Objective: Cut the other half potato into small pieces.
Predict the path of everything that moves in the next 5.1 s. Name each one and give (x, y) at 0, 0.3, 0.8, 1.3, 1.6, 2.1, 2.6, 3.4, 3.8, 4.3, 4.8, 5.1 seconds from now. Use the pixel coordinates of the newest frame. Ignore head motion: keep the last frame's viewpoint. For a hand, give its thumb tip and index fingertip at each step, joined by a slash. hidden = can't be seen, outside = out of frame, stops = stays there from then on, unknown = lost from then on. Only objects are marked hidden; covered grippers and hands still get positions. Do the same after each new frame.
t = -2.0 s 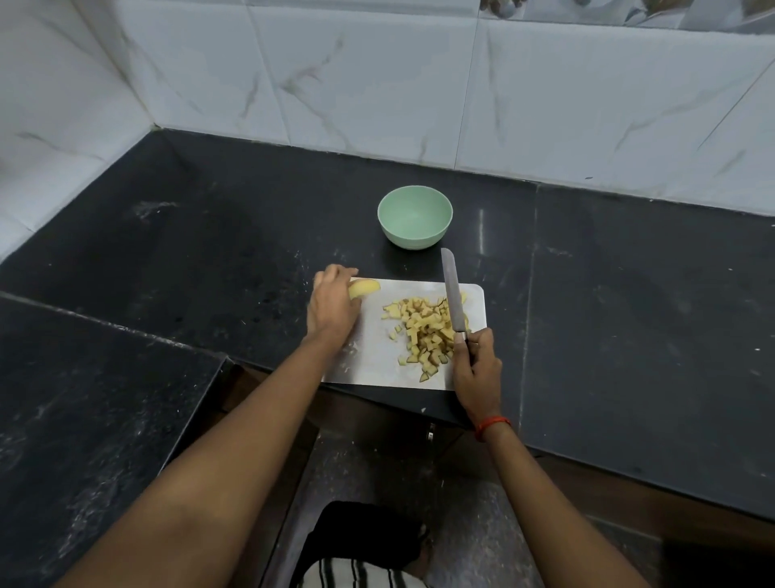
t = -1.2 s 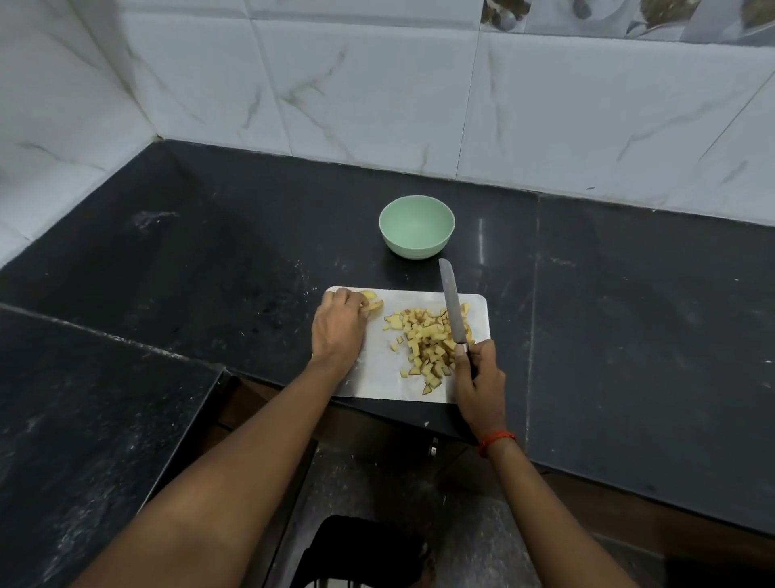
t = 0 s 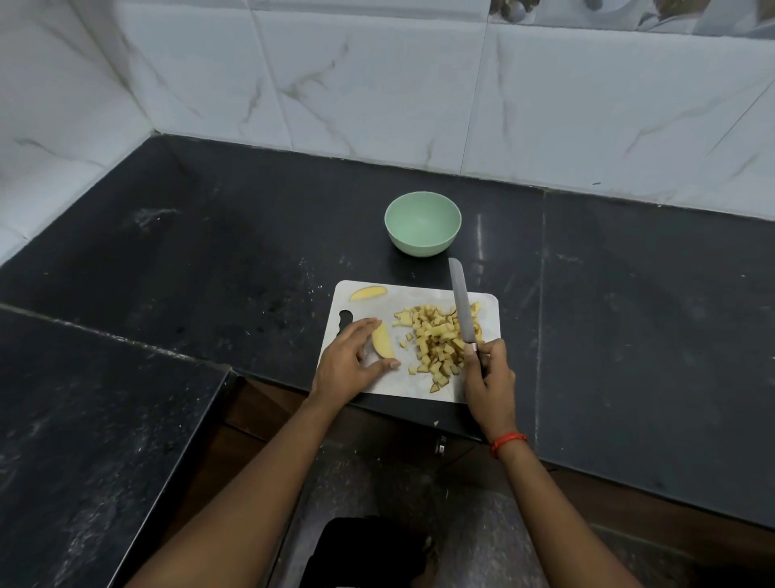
kitchen knife: (464, 313) (466, 312) (402, 316) (384, 330) (383, 329) (384, 332) (382, 329) (380, 327) (399, 380) (381, 330) (378, 331) (375, 325)
left hand: (398, 361)/(380, 320) (388, 357)/(382, 324) (388, 358)/(382, 335) (378, 355)/(381, 342) (378, 355)/(382, 342) (380, 353)/(378, 342) (375, 353)/(378, 346) (372, 356)/(376, 349) (373, 351)/(374, 343) (366, 352)/(374, 349) (364, 349)/(368, 356) (364, 349)/(367, 355)
right hand: (469, 347)/(472, 357) (468, 352)/(473, 355) (409, 354)/(409, 361) (393, 361)/(398, 350) (392, 362)/(395, 355) (393, 369)/(402, 342) (394, 371)/(391, 353) (391, 366)/(387, 342) (419, 433)/(416, 412) (389, 367)/(395, 345) (392, 374)/(388, 349) (385, 366)/(381, 346)

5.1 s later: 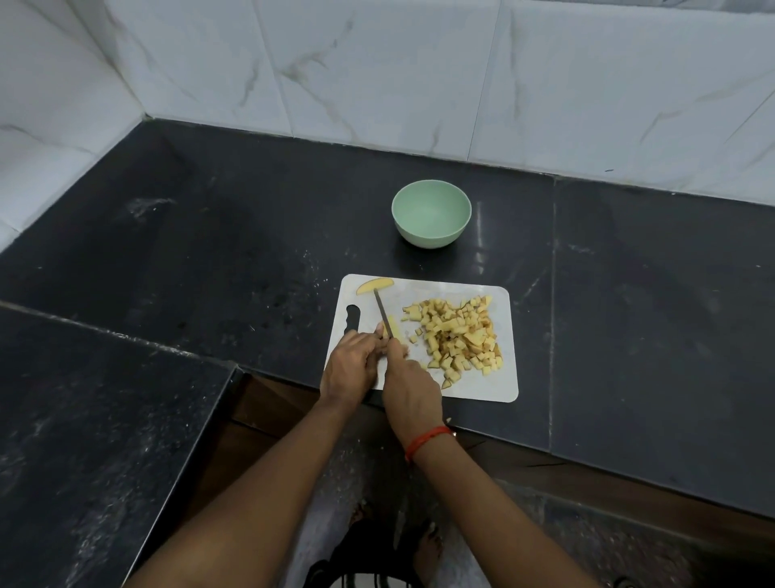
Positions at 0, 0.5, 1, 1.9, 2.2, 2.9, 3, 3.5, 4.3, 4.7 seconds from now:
kitchen knife: (385, 320) (404, 376) (469, 298) (471, 305) (471, 304) (435, 312) (416, 319) (406, 329) (410, 338) (405, 325)
left hand: (373, 344)/(377, 350) (377, 344)/(383, 348) (376, 348)/(399, 328) (394, 344)/(387, 329) (396, 343)/(383, 334) (396, 341)/(384, 332) (397, 341)/(384, 332) (399, 341)/(386, 329) stops
right hand: (396, 362)/(391, 342) (417, 435)/(419, 414) (474, 337)/(475, 344) (475, 343)/(477, 351) (474, 342)/(476, 351) (447, 354)/(450, 364) (430, 359)/(433, 369) (419, 360)/(422, 357) (420, 385)/(421, 361) (416, 366)/(414, 346)

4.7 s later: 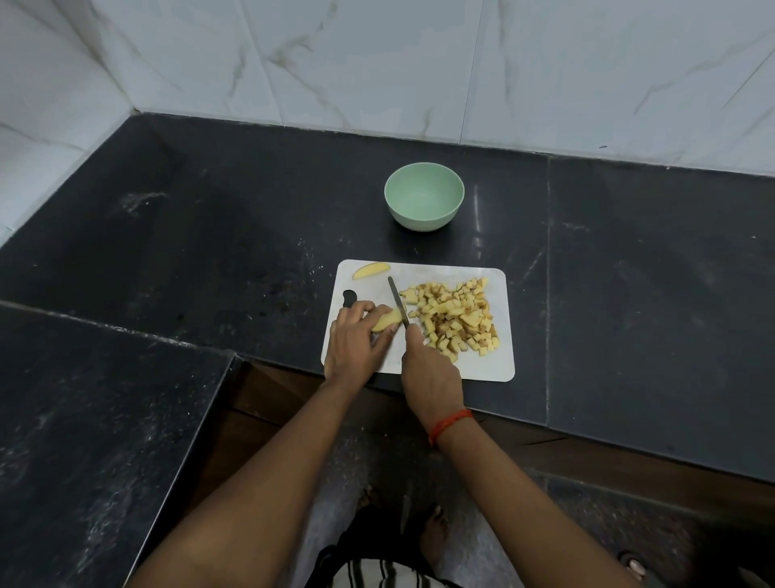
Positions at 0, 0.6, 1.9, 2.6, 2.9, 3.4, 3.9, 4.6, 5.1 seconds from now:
kitchen knife: (401, 308) (413, 340) (402, 325) (402, 319) (410, 316) (400, 321) (393, 306) (395, 312) (412, 335)
right hand: (413, 348)/(411, 329) (422, 384)/(427, 379) (420, 374)/(417, 357) (412, 357)/(417, 349) (420, 354)/(426, 345) (413, 359)/(417, 346) (406, 358)/(407, 335) (409, 362)/(408, 339) (424, 375)/(429, 367)

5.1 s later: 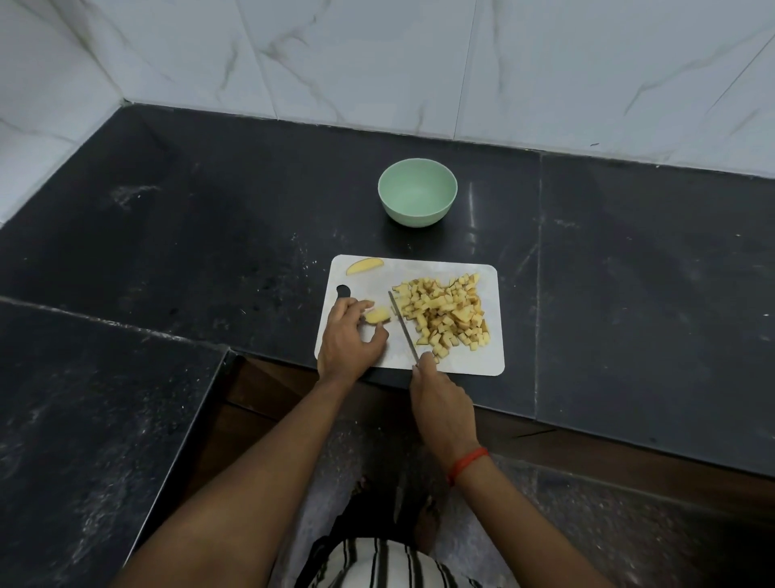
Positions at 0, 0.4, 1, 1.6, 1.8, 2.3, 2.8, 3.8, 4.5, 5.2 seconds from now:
kitchen knife: (404, 330) (388, 316) (388, 315) (404, 336) (388, 317) (387, 316) (386, 316) (388, 321) (392, 329) (477, 292)
left hand: (381, 327)/(372, 307) (379, 326)/(375, 310) (380, 326)/(375, 309) (375, 326)/(371, 307) (372, 329)/(370, 313) (376, 328)/(377, 311) (376, 328)/(375, 312) (379, 321)/(374, 309) (379, 322)/(374, 312) (397, 316)/(383, 303)
right hand: (416, 369)/(421, 361) (401, 350)/(403, 340) (404, 354)/(403, 334) (413, 371)/(421, 361) (398, 349)/(406, 337) (396, 355)/(402, 338) (403, 357)/(402, 337) (400, 354)/(404, 338) (414, 372)/(409, 355) (480, 331)/(488, 342)

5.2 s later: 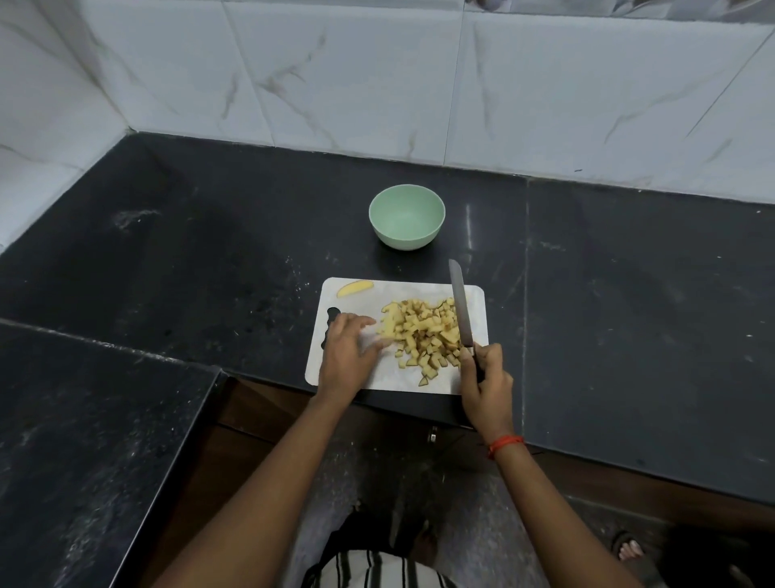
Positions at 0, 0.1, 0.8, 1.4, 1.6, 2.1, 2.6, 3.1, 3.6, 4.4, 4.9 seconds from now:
kitchen knife: (463, 314) (461, 315) (461, 315) (462, 315) (462, 316) (463, 314) (468, 313) (468, 308) (375, 315) stops
thin potato wedge: (355, 287) (355, 287) (355, 287) (362, 291) (371, 320) (380, 331) (380, 338) (368, 322) (369, 328) stops
left hand: (386, 338)/(373, 324) (357, 324)/(353, 309) (405, 327)/(411, 309) (354, 293)/(358, 285) (367, 315)/(364, 311) (379, 333)/(375, 332) (384, 350)/(385, 340) (368, 312)/(361, 318) (363, 328)/(368, 311) (365, 332)/(368, 325) (365, 332)/(368, 323)
right hand: (466, 353)/(474, 363) (464, 353)/(472, 362) (464, 353)/(470, 361) (465, 353)/(471, 361) (465, 353)/(470, 361) (465, 351)/(472, 361) (467, 351)/(474, 363) (465, 344)/(470, 356) (375, 344)/(380, 343) (377, 346)/(383, 340) (377, 346)/(383, 331)

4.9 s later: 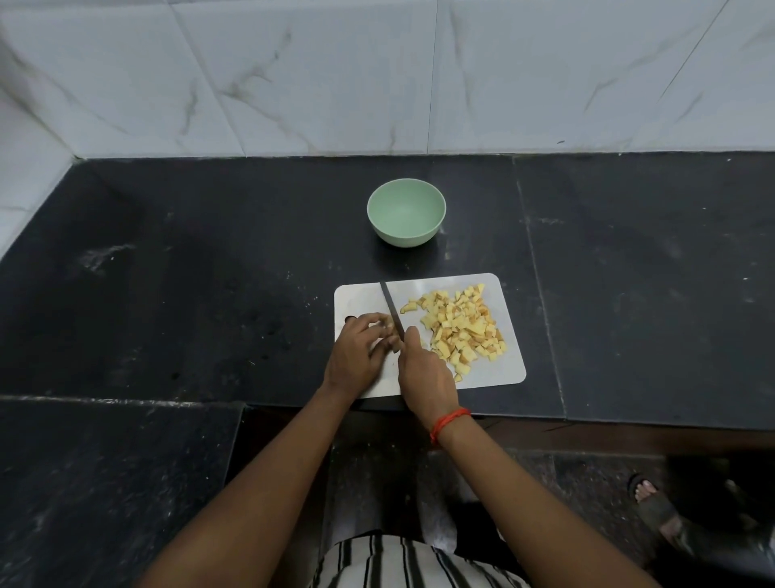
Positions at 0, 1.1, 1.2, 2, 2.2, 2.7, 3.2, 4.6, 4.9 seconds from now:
kitchen knife: (395, 316) (398, 314) (398, 314) (416, 327) (400, 319) (397, 315) (403, 334) (409, 339) (403, 342)
left hand: (389, 338)/(390, 329) (400, 340)/(395, 330) (399, 342)/(394, 330) (395, 343)/(391, 328) (396, 342)/(392, 327) (398, 335)/(398, 349) (396, 336)/(397, 348) (395, 340)/(382, 328) (386, 350)/(381, 340)
right hand: (406, 350)/(407, 334) (414, 353)/(411, 333) (415, 354)/(412, 332) (422, 365)/(428, 356) (404, 347)/(410, 341) (408, 351)/(406, 337) (415, 377)/(411, 356) (424, 377)/(431, 371) (421, 375)/(425, 370)

